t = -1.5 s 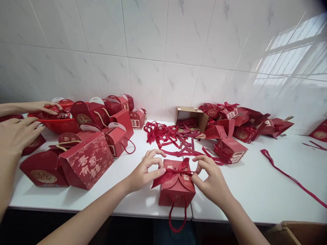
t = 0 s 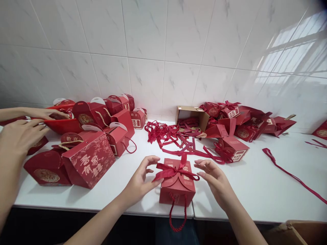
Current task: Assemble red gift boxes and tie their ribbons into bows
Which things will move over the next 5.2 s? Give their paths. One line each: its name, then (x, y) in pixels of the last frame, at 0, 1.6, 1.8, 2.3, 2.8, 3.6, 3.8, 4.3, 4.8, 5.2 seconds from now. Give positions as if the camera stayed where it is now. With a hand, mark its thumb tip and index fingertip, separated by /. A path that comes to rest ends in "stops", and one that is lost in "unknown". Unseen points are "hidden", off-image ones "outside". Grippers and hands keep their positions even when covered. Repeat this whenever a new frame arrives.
red gift box with ribbon bow and cord handle: (177, 182) (177, 182) (177, 181) (207, 163) (250, 142) (245, 142) stops
left hand: (161, 176)/(160, 162) (158, 179)/(161, 177) (159, 181)/(161, 178) (161, 186)/(162, 184) (161, 186)/(162, 185) (173, 212)/(168, 187) (172, 229)/(166, 192) (156, 240)/(163, 203) (159, 229)/(161, 203) (142, 220)/(140, 199)
right hand: (199, 171)/(200, 167) (185, 174)/(187, 153) (184, 204)/(193, 162) (210, 171)/(220, 158) (236, 144)/(246, 141) (171, 184)/(169, 172) (171, 181)/(172, 169) (172, 171)/(176, 165) (176, 152)/(174, 155) (174, 158)/(172, 162)

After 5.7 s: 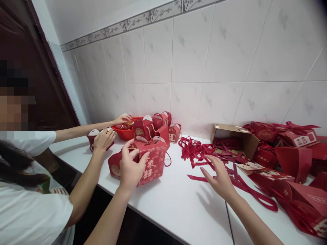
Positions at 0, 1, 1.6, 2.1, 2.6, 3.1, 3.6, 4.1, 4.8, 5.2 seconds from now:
red floral triangular gift box: (157, 160) (201, 146) (203, 147) (172, 127) (170, 132) (180, 135) (172, 143) (181, 147) (189, 155) (189, 162)
long dark red ribbon: (207, 180) (207, 180) (207, 180) (207, 180) (204, 179) (200, 178) (201, 167) (204, 163) (221, 148) (234, 165)
right hand: (203, 167)/(203, 156) (216, 123)/(224, 126) (215, 124)/(222, 126) (220, 120)/(218, 117) (200, 177)/(195, 169) (198, 177)/(195, 174) (194, 161)/(196, 159) (196, 153)/(196, 155) (221, 124)/(226, 120) (255, 131)/(255, 126)

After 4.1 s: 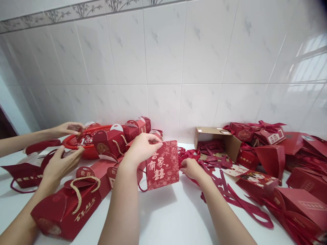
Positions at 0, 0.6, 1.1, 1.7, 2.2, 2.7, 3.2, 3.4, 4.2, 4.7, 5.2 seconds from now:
red floral triangular gift box: (162, 165) (173, 173) (175, 183) (174, 184) (173, 182) (174, 182) (173, 182) (172, 182) (172, 182) (171, 182) (185, 207)
gold strap with metal fastener: hidden hidden hidden hidden hidden hidden hidden hidden (214, 153) (214, 152) (248, 194)
long dark red ribbon: (192, 178) (212, 168) (233, 193) (215, 207) stops
left hand: (165, 143)/(163, 147) (174, 154)/(175, 154) (173, 167)/(175, 167) (172, 168)/(174, 169) (172, 168)/(173, 169) (171, 168)/(172, 170) (172, 168)/(172, 169) (171, 168)/(171, 169) (170, 170)/(171, 170) (170, 168)/(173, 165) (205, 161)/(210, 161)
right hand: (181, 169)/(181, 170) (208, 134)/(213, 128) (249, 142)/(248, 134) (212, 156)/(213, 154) (206, 144)/(208, 142) (207, 149)/(208, 145) (210, 161)/(209, 155) (212, 155)/(213, 151) (218, 145)/(220, 145) (208, 137)/(210, 137) (225, 170)/(218, 158)

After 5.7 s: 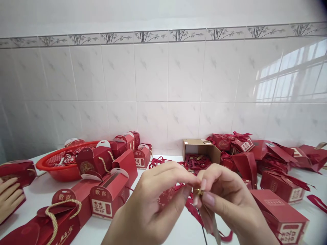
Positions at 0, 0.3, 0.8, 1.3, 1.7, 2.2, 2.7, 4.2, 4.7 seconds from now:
red floral triangular gift box: (167, 196) (167, 196) (167, 196) (159, 201) (179, 172) (187, 175) (187, 179) (194, 178) (195, 179)
gold strap with metal fastener: (211, 219) (201, 220) (205, 229) (205, 209) (183, 177) (192, 186) (187, 184) (199, 183) (192, 192)
left hand: (185, 190)/(203, 189) (192, 204)/(203, 200) (199, 196)/(191, 200) (152, 193)/(153, 183) (170, 162)/(166, 139) (180, 153)/(176, 150) (178, 156)/(179, 158) (198, 187)/(187, 185) (196, 178)/(186, 178)
right hand: (202, 196)/(203, 194) (199, 203)/(201, 197) (196, 211)/(200, 210) (207, 182)/(209, 179) (195, 172)/(197, 172) (193, 166)/(188, 167) (195, 166)/(191, 167) (199, 184)/(214, 184) (196, 183)/(204, 175)

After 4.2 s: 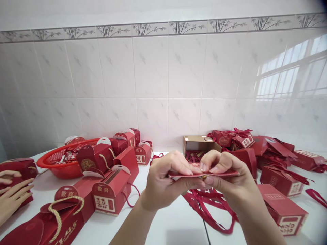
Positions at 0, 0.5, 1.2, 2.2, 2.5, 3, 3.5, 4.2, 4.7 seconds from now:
red floral triangular gift box: (198, 174) (200, 175) (205, 175) (203, 176) (193, 182) (201, 174) (207, 172) stops
gold strap with metal fastener: (203, 179) (196, 188) (202, 184) (175, 161) (170, 173) (181, 177) (183, 178) (183, 177) (185, 184)
left hand: (202, 182)/(191, 180) (200, 174)/(190, 174) (200, 178)/(202, 177) (169, 157)/(168, 156) (169, 154)/(161, 150) (190, 173)/(197, 165) (193, 175)/(201, 167) (192, 171)/(204, 168) (191, 177)/(208, 175)
right hand: (203, 179)/(218, 179) (200, 178)/(208, 171) (203, 173)/(212, 172) (203, 169)/(209, 170) (191, 191)/(201, 191) (197, 180)/(203, 181) (198, 176)/(205, 178) stops

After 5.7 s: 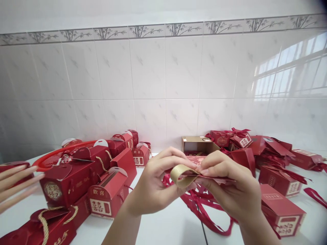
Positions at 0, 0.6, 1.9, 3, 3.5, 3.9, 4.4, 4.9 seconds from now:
red floral triangular gift box: (201, 170) (203, 167) (197, 173) (194, 173) (187, 182) (187, 205) (230, 130) (235, 150)
gold strap with metal fastener: (180, 174) (185, 171) (177, 166) (174, 192) (170, 160) (176, 171) (256, 132) (248, 148)
left hand: (193, 182)/(202, 172) (198, 176)/(202, 168) (188, 168)/(191, 161) (187, 180)/(190, 180) (184, 163)/(181, 163) (175, 159)/(168, 155) (166, 149)/(158, 154) (157, 143)/(150, 151)
right hand: (199, 177)/(204, 181) (201, 169)/(207, 174) (195, 167)/(197, 170) (188, 186)/(188, 176) (187, 173)/(187, 159) (192, 174)/(195, 185) (241, 140)/(238, 141) (204, 157)/(202, 156)

